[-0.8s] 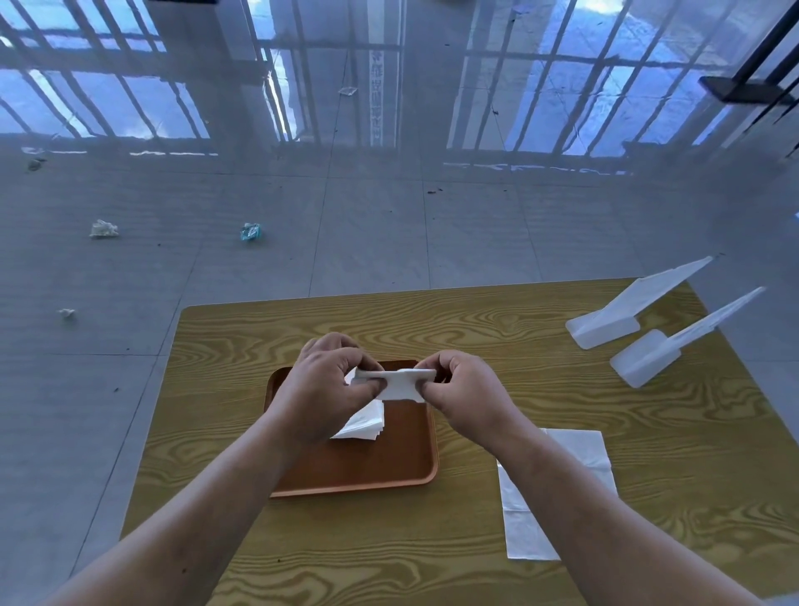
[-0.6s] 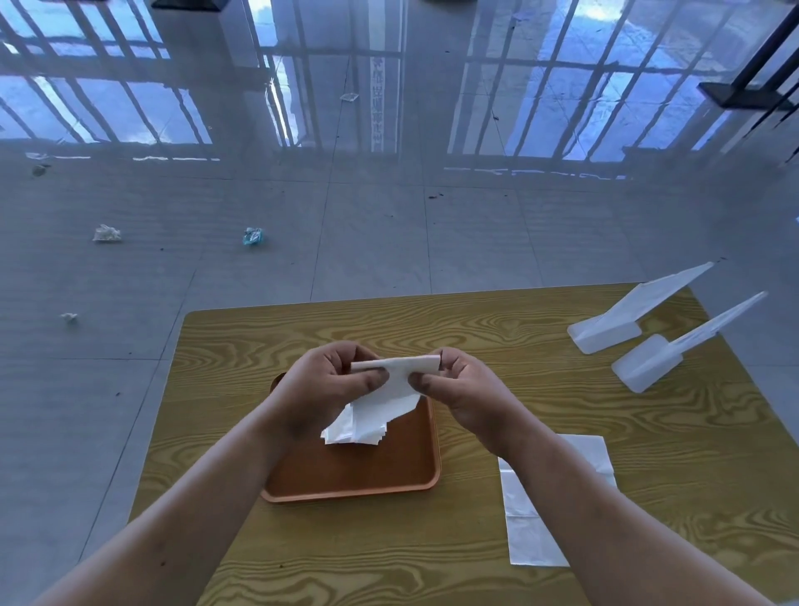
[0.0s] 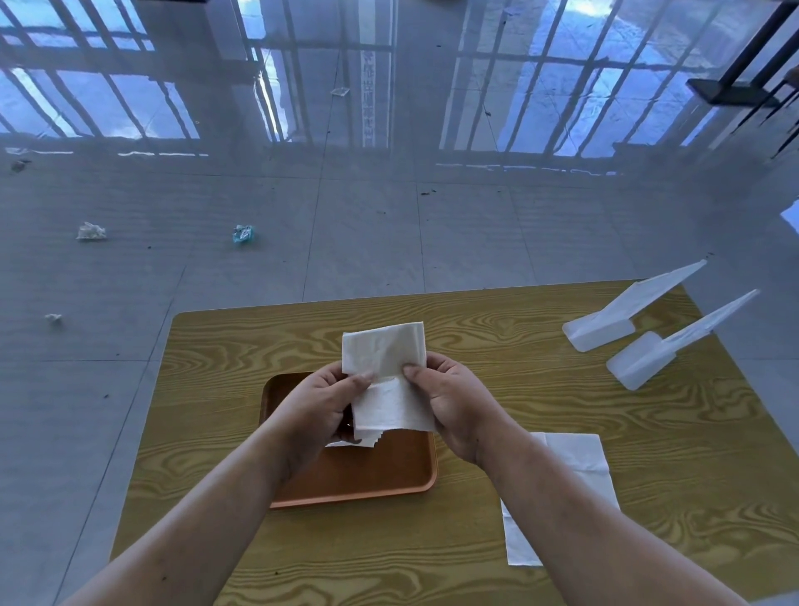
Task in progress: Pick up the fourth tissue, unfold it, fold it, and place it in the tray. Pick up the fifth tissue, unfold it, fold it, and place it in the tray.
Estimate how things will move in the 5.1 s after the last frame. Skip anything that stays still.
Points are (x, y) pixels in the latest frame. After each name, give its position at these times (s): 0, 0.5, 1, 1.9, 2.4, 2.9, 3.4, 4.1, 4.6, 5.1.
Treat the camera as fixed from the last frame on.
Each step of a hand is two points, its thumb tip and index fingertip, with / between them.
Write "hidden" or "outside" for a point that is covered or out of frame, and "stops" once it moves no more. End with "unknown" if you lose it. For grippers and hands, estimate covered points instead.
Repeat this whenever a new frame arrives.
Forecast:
white paper tissue: (387, 377) (379, 387) (362, 396) (356, 428) stops
white paper tissue: (562, 495) (562, 495) (562, 495) (562, 495) (584, 506) (596, 473) (473, 389) (408, 386) (423, 382) (437, 386)
left hand: (371, 376)/(380, 375) (342, 366)/(366, 376) (348, 395)/(344, 370) (532, 450)/(539, 429) (566, 467)/(526, 432) (601, 450)/(584, 446) (457, 381)/(423, 343) (363, 362)/(353, 327) (377, 368)/(377, 343) (387, 359)/(391, 345)
right hand: (403, 369)/(387, 362) (408, 364)/(385, 372) (386, 395)/(380, 365) (576, 521)/(569, 505) (620, 523)/(632, 524) (616, 486)/(625, 486) (512, 400)/(524, 358) (459, 370)/(462, 336) (472, 374)/(475, 338) (484, 358)/(482, 340)

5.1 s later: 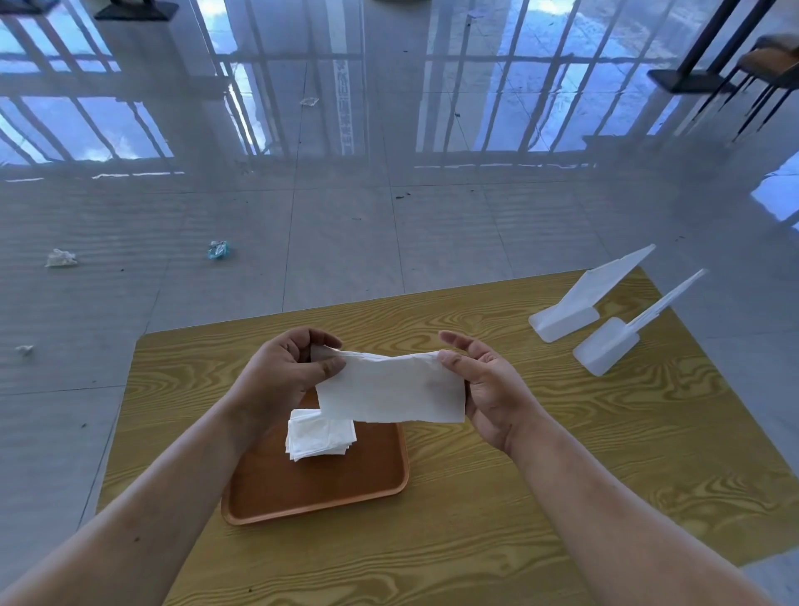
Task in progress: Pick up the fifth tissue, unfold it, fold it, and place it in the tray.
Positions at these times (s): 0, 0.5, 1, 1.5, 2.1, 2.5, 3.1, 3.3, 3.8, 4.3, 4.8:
white paper tissue: (391, 387) (382, 371) (386, 383) (377, 394) (372, 402) (369, 399) (371, 393) (368, 382) (362, 389) (334, 397) (316, 425)
left hand: (340, 364)/(342, 351) (336, 361)/(333, 342) (336, 359)/(337, 358) (346, 348)/(324, 314) (357, 398)/(348, 364) (352, 385)/(355, 381) (358, 382)/(360, 372) (347, 372)/(354, 368) (355, 385)/(354, 382) (326, 398)/(318, 382) (313, 460)/(307, 385)
right hand: (436, 355)/(436, 338) (436, 363)/(437, 338) (444, 377)/(440, 377) (399, 400)/(392, 374) (386, 390)/(390, 348) (395, 388)/(381, 382) (392, 362)/(386, 363) (381, 380)/(366, 375) (381, 370)/(359, 375) (354, 390)/(351, 370) (323, 457)/(320, 386)

